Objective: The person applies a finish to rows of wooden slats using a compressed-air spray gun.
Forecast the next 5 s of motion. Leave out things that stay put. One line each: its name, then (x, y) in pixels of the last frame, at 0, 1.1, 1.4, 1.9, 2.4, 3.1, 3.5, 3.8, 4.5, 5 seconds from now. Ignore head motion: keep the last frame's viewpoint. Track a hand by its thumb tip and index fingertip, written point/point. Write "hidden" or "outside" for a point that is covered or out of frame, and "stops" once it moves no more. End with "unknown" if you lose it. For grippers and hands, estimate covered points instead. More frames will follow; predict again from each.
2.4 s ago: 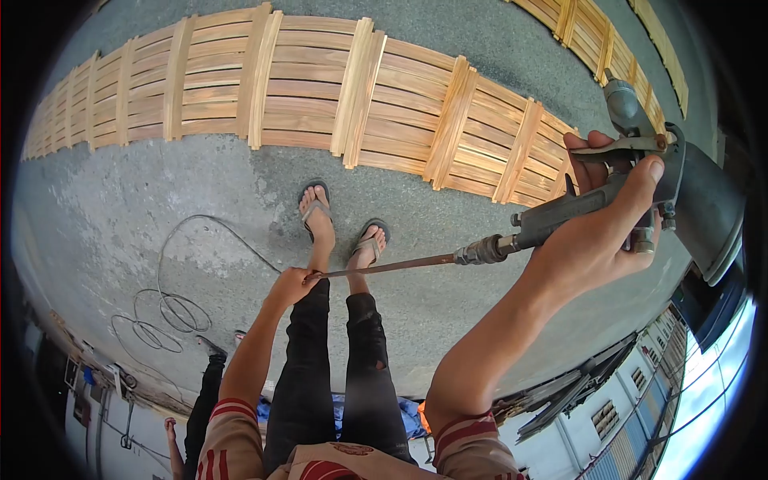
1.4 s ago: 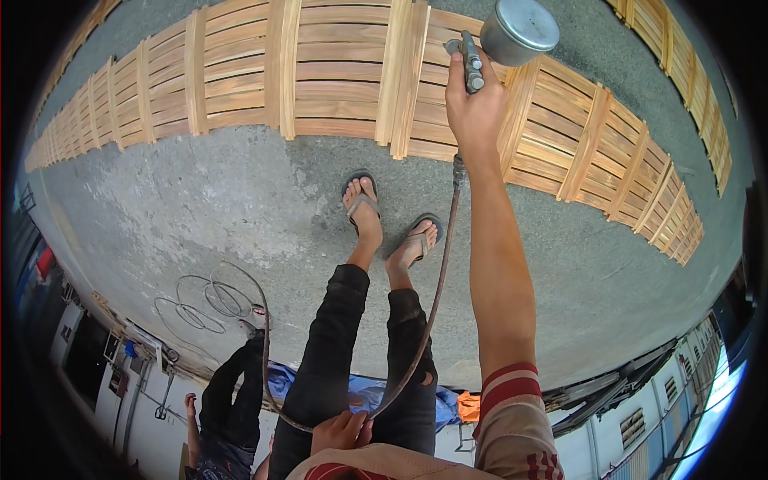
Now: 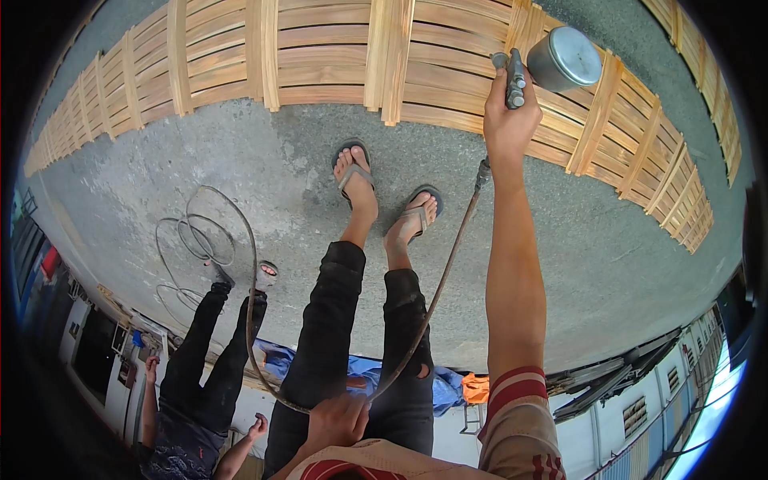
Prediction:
grey spray gun with metal paint cup: (536, 68) (526, 103) (557, 141) (474, 130) (525, 163) (452, 172) (505, 189) (512, 201) (478, 198) (512, 118)
long brown air hose: (298, 408) (317, 410) (318, 412) (322, 412) (326, 422) (311, 412) (313, 411) (312, 411) (297, 425) (226, 426)
left hand: (366, 408)/(361, 404) (381, 410)/(377, 405) (380, 412)/(377, 406) (382, 415)/(379, 413) (382, 424)/(380, 418) (364, 416)/(361, 412) (365, 416)/(362, 412) (364, 416)/(361, 411) (355, 436)/(350, 432) (278, 433)/(270, 431)
right hand: (501, 72)/(513, 64) (491, 120)/(504, 104) (522, 145)/(536, 132) (440, 148)/(452, 128) (492, 169)/(504, 154) (423, 187)/(436, 169) (476, 197)/(489, 185) (483, 203)/(495, 193) (435, 210)/(455, 182) (454, 130)/(483, 102)

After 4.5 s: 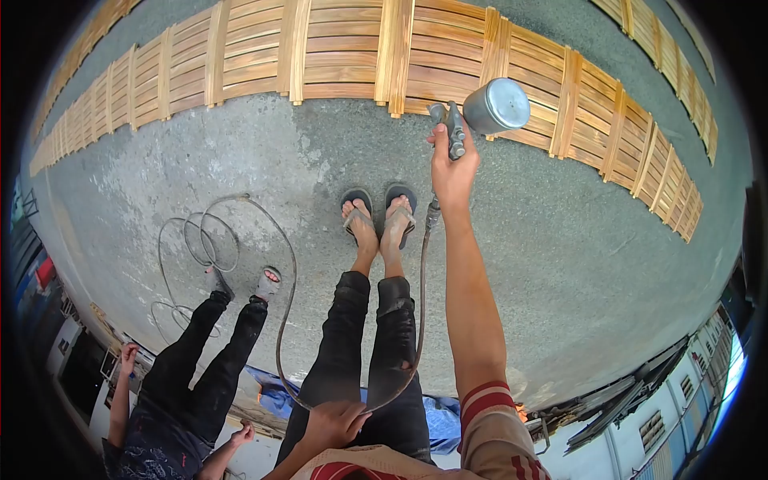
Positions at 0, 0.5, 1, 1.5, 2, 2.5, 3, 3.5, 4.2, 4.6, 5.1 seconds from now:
grey spray gun with metal paint cup: (473, 116) (481, 45) outside outside outside outside outside outside outside outside outside
long brown air hose: (296, 400) (208, 379) (171, 283) (163, 259) (167, 263) (159, 251) (161, 254) (166, 262) (163, 250) (165, 252) (170, 261)
left hand: (367, 416)/(362, 409) (273, 394)/(263, 389) (228, 308)/(218, 298) (212, 274)/(209, 267) (221, 278)/(212, 272) (207, 258)/(201, 254) (209, 265)/(202, 257) (215, 274)/(208, 265) (213, 265)/(206, 254) (216, 269)/(209, 257) (221, 276)/(215, 268)
right hand: (442, 125)/(454, 112) (448, 51)/(464, 43) outside outside outside outside outside outside outside outside (307, 8)/(316, 7)

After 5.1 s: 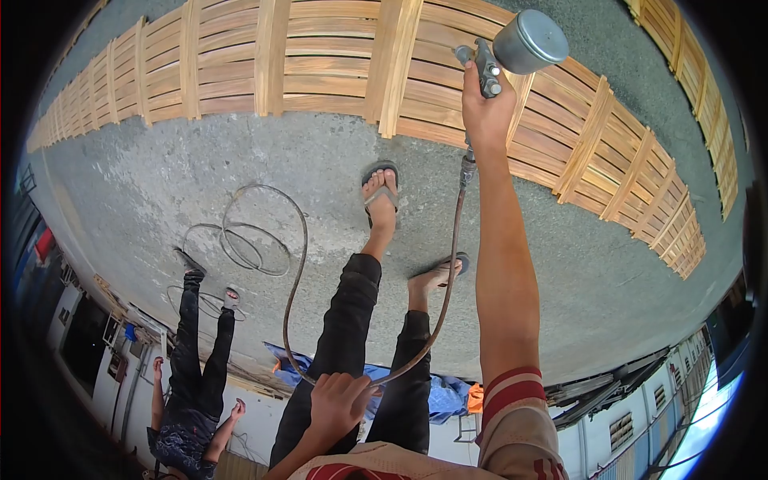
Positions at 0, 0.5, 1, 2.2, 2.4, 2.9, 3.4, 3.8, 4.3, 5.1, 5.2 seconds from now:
grey spray gun with metal paint cup: (503, 55) (531, 95) (492, 92) (500, 151) (521, 168) (460, 163) (508, 205) (453, 201) (516, 229) (409, 40) (389, 8)
long brown air hose: (301, 374) (303, 375) (305, 377) (300, 381) (301, 381) (300, 381) (300, 379) (302, 380) (296, 383) (178, 351) (173, 345)
left hand: (373, 389)/(366, 383) (372, 390)/(365, 385) (372, 393)/(366, 386) (360, 396)/(354, 391) (359, 396)/(354, 391) (356, 396)/(351, 390) (352, 394)/(347, 389) (351, 395)/(346, 390) (344, 403)/(340, 398) (216, 370)/(210, 363) (215, 367)/(209, 360)
right hand: (469, 64)/(473, 59) (497, 100)/(505, 88) (459, 101)/(466, 92) (471, 156)/(477, 145) (491, 170)/(501, 158) (430, 177)/(433, 166) (478, 206)/(489, 195) (428, 209)/(435, 196) (487, 225)/(500, 214) (363, 52)/(381, 42) (347, 22)/(368, 13)

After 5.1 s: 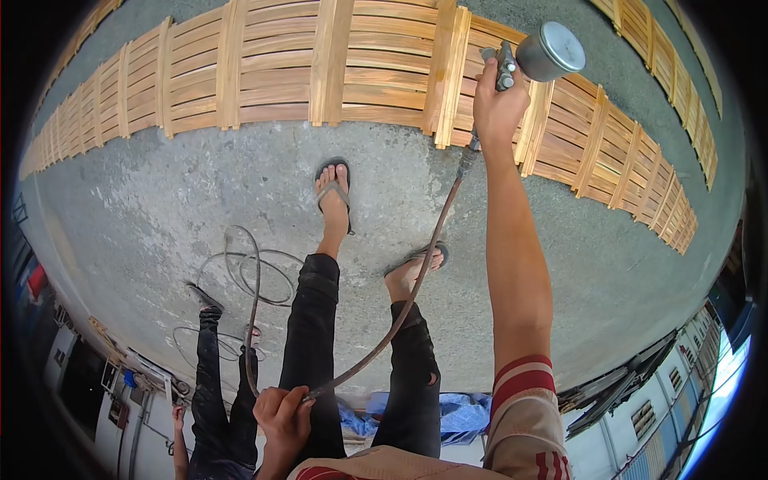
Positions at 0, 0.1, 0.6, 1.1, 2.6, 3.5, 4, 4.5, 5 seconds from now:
grey spray gun with metal paint cup: (524, 59) (508, 32) outside outside (421, 26) (400, 55) (437, 77) (390, 94) (441, 109)
long brown air hose: (252, 384) (247, 376) (222, 340) (224, 340) (226, 347) (234, 359) (241, 363) (244, 367) (246, 368)
left hand: (309, 400)/(303, 392) (314, 394)/(307, 386) (287, 364)/(280, 354) (293, 364)/(284, 355) (291, 369)/(283, 359) (296, 379)/(289, 371) (301, 385)/(294, 377) stops
right hand: (492, 61)/(496, 57) (476, 35)/(483, 32) (434, 1)/(443, 2) (404, 0)/(409, 7) (393, 39)/(401, 40) (374, 71)/(383, 68) (407, 89)/(415, 85) (364, 109)/(372, 108) (410, 120)/(425, 111)

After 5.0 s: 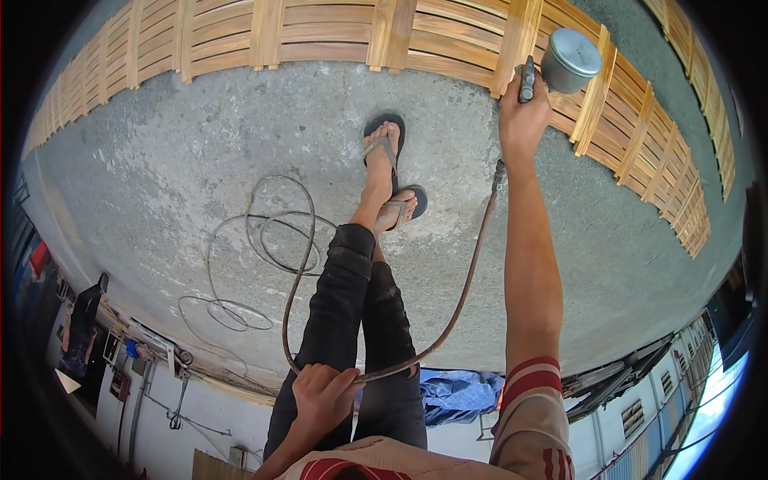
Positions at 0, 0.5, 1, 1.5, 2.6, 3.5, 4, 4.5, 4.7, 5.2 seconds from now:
grey spray gun with metal paint cup: (547, 71) (493, 68) (536, 90) (479, 91) (574, 136) outside outside outside outside outside
long brown air hose: (289, 359) (289, 361) (293, 363) (301, 367) (205, 410) (102, 261) (103, 258) (104, 257) (107, 261) (108, 262)
left hand: (363, 382)/(354, 373) (357, 385)/(351, 376) (360, 386)/(354, 377) (363, 391)/(361, 380) (256, 424)/(250, 419) (132, 290)/(127, 280) (132, 285)/(128, 275) (134, 287)/(130, 277) (138, 291)/(133, 282) (140, 293)/(135, 284)
right hand: (515, 74)/(526, 69) (462, 78)/(461, 86) (505, 95)/(517, 88) (450, 102)/(450, 107) (537, 136)/(540, 129) outside outside outside outside outside

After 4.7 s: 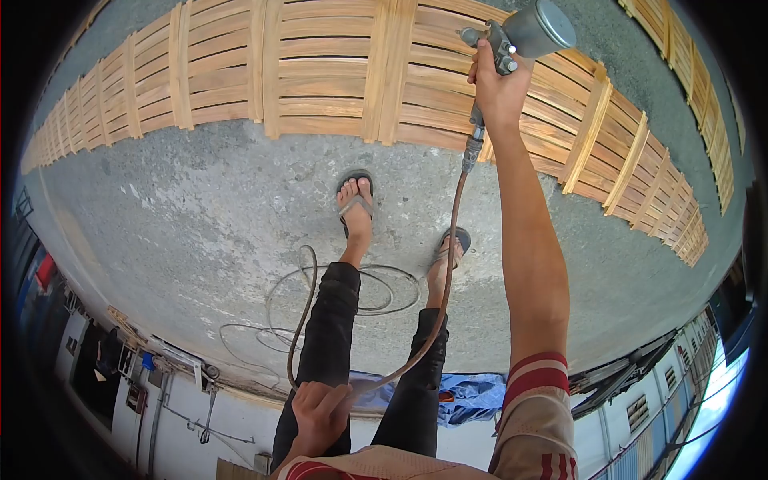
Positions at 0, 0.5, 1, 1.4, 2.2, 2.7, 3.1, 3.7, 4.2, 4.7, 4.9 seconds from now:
grey spray gun with metal paint cup: (511, 40) (550, 59) (502, 58) (533, 65) (492, 84) (547, 112) (488, 115) (623, 233) hidden hidden hidden
long brown air hose: (290, 377) (291, 377) (293, 379) (293, 380) (287, 382) (288, 384) (293, 387) (270, 413) (252, 478) outside outside
left hand: (355, 397)/(346, 391) (355, 397)/(346, 392) (356, 400)/(348, 394) (353, 401)/(346, 394) (340, 404)/(333, 397) (339, 403)/(333, 397) (346, 406)/(338, 399) (322, 432)/(316, 428) outside/(290, 476) outside unknown
right hand: (480, 42)/(478, 50) (518, 59)/(520, 59) (473, 63)/(473, 66) (502, 69)/(505, 70) (461, 91)/(457, 94) (514, 113)/(517, 111) (457, 121)/(455, 125) (584, 250)/(602, 219) unknown

